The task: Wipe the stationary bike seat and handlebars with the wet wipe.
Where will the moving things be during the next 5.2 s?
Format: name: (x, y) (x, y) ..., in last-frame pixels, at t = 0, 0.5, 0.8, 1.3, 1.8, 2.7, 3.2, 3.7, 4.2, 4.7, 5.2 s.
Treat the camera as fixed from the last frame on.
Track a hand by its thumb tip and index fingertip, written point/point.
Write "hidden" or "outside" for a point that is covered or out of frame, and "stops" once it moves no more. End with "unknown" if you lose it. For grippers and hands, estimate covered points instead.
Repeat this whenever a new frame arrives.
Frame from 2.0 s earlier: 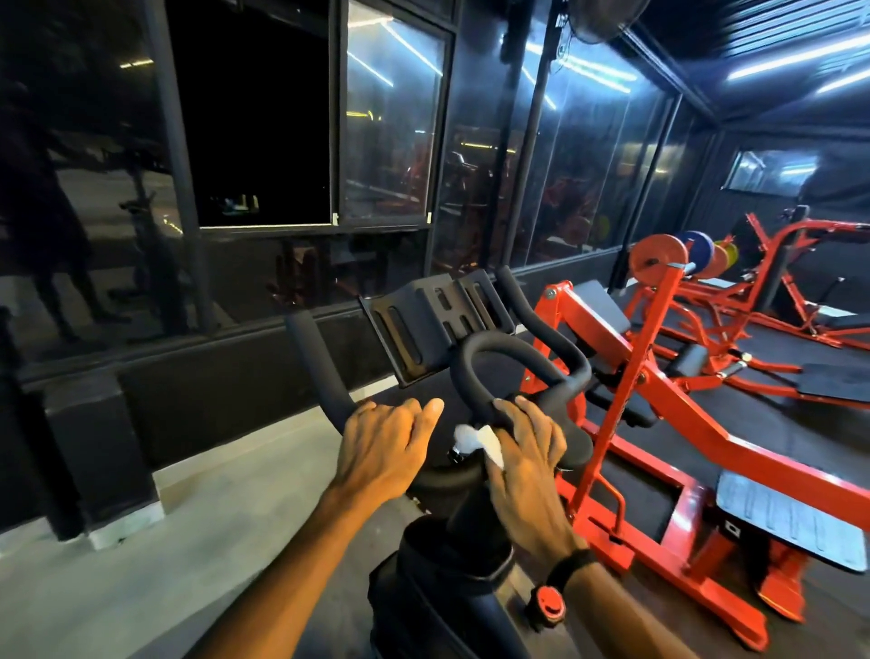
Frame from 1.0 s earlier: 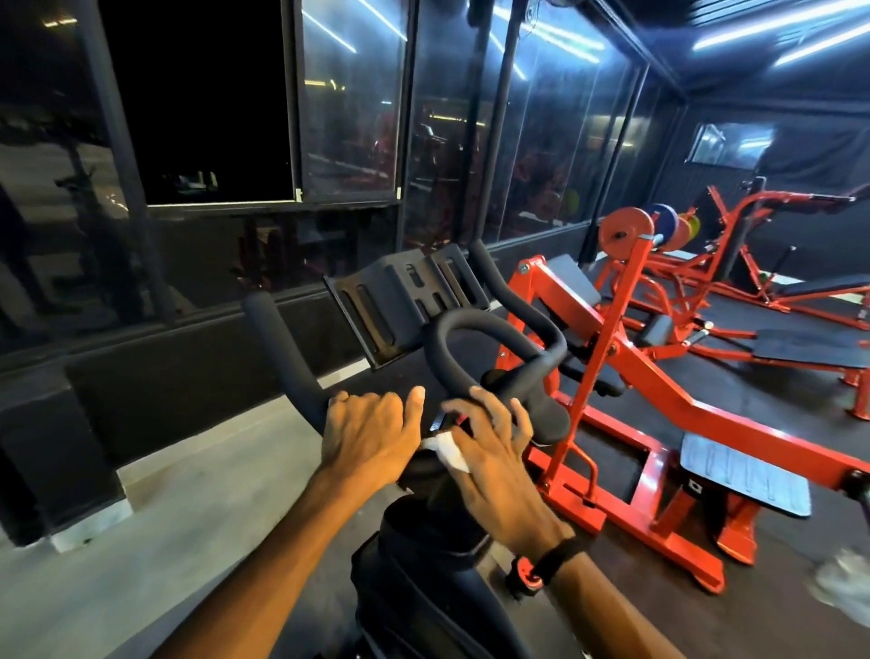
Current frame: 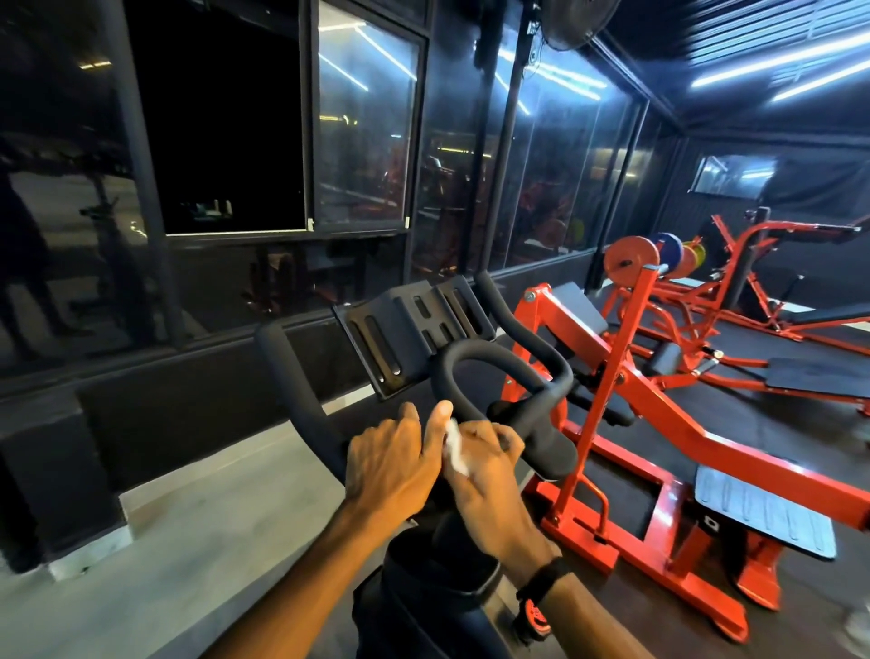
white wet wipe: (454, 447) (458, 430) (460, 383) (381, 362) (368, 344) (395, 351) (380, 357) (359, 330) (362, 325) (368, 389) (397, 339)
left hand: (448, 412)/(418, 428) (456, 424)/(418, 400) (446, 412)/(421, 391) (342, 351)/(343, 338) (340, 356)/(336, 323) (337, 354)/(343, 337) (337, 354)/(344, 344) (332, 354)/(342, 353) (329, 355)/(340, 356) (335, 355)/(345, 363) (338, 370)/(344, 370)
right hand: (448, 443)/(434, 466) (454, 437)/(447, 474) (449, 384)/(438, 418) (374, 368)/(378, 361) (376, 368)/(371, 379) (401, 339)/(398, 340) (391, 381)/(382, 380) (374, 348)/(364, 352) (376, 329)/(362, 317) (393, 393)/(381, 392) (410, 327)/(399, 328)

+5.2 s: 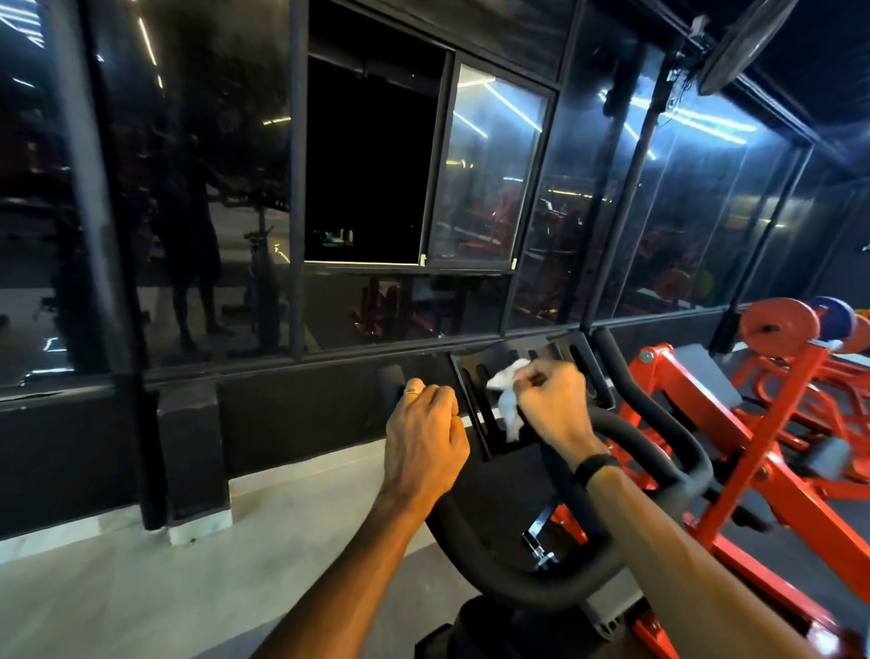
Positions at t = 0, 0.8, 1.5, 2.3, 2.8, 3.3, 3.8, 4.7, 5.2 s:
white wet wipe: (508, 395) (460, 356) (573, 374) (575, 398) (551, 332) (571, 359) (583, 389) (606, 367) (729, 463)
left hand: (446, 420)/(453, 422) (450, 415)/(458, 398) (492, 430)/(480, 386) (545, 373)/(533, 345) (551, 366)/(531, 340) (554, 369)/(532, 342) (556, 370)/(533, 344) (568, 390)/(574, 394) (712, 462)/(706, 459)
right hand: (524, 385)/(513, 385) (461, 360)/(458, 351) (598, 379)/(584, 360) (575, 398)/(570, 391) (557, 347)/(550, 350) (583, 369)/(581, 366) (588, 405)/(607, 412) (608, 365)/(611, 362) (753, 470)/(749, 456)

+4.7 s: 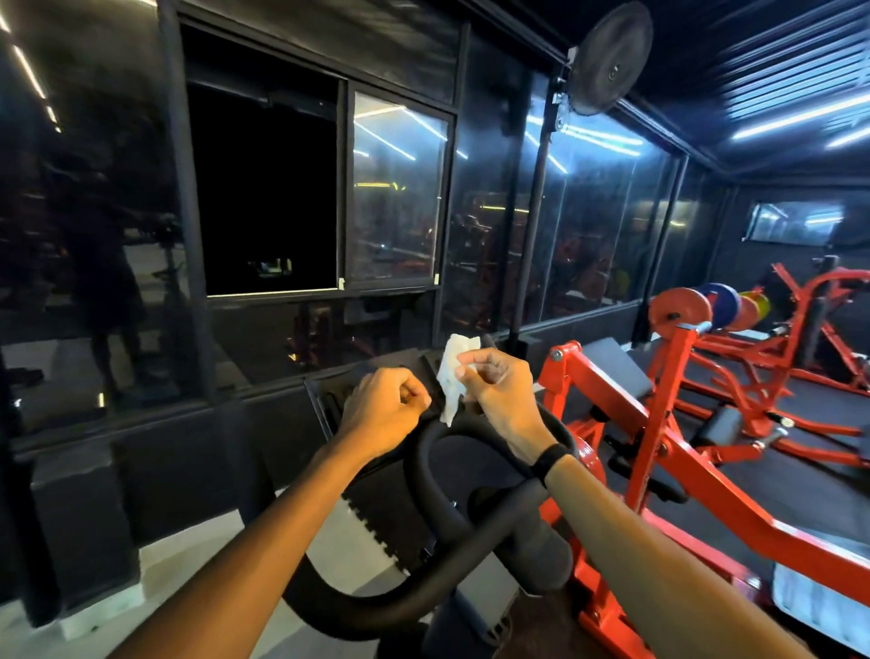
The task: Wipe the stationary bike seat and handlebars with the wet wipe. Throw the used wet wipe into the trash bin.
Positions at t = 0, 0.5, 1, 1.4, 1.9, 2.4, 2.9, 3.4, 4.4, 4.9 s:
white wet wipe: (455, 372) (562, 448) (733, 477) outside hidden hidden hidden hidden hidden hidden
left hand: (423, 399)/(424, 403) (545, 450)/(539, 448) (696, 457)/(680, 451) outside unknown
right hand: (458, 370)/(458, 366) (588, 451)/(578, 439) (810, 483)/(794, 466) outside unknown

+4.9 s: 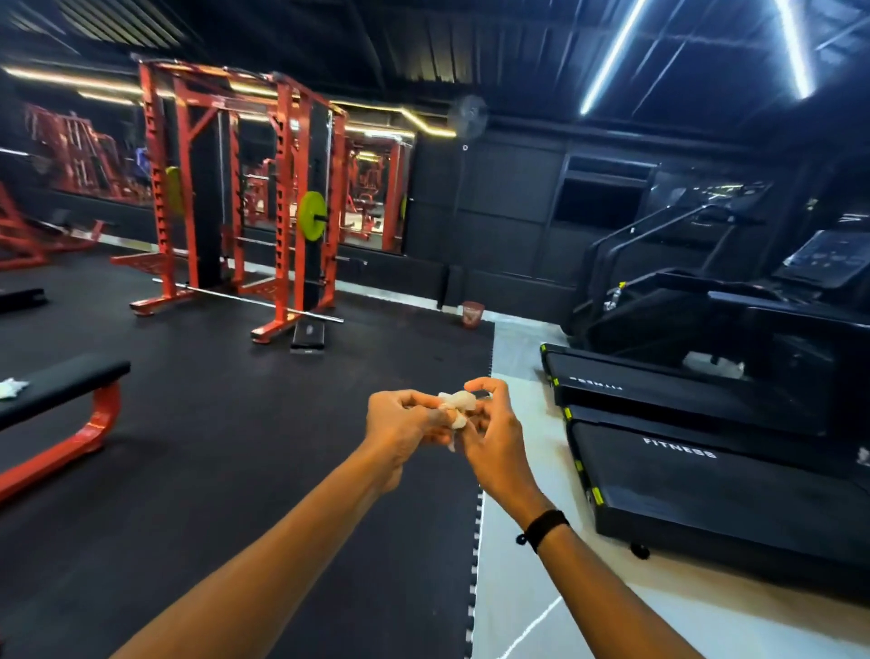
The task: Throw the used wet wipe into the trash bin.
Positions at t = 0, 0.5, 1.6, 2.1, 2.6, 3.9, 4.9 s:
white wet wipe: (457, 409) (452, 305) (471, 256) (491, 264) (499, 249) (484, 243) (485, 247)
left hand: (457, 420)/(449, 414) (446, 299)/(446, 302) (470, 256)/(470, 255) (493, 261)/(489, 262) (498, 250)/(497, 250) (483, 243)/(483, 242) (483, 246)/(484, 245)
right hand: (448, 410)/(465, 389) (445, 311)/(445, 304) (473, 257)/(475, 250) (493, 264)/(490, 260) (499, 249)/(499, 247) (485, 243)/(485, 242) (487, 247)/(486, 247)

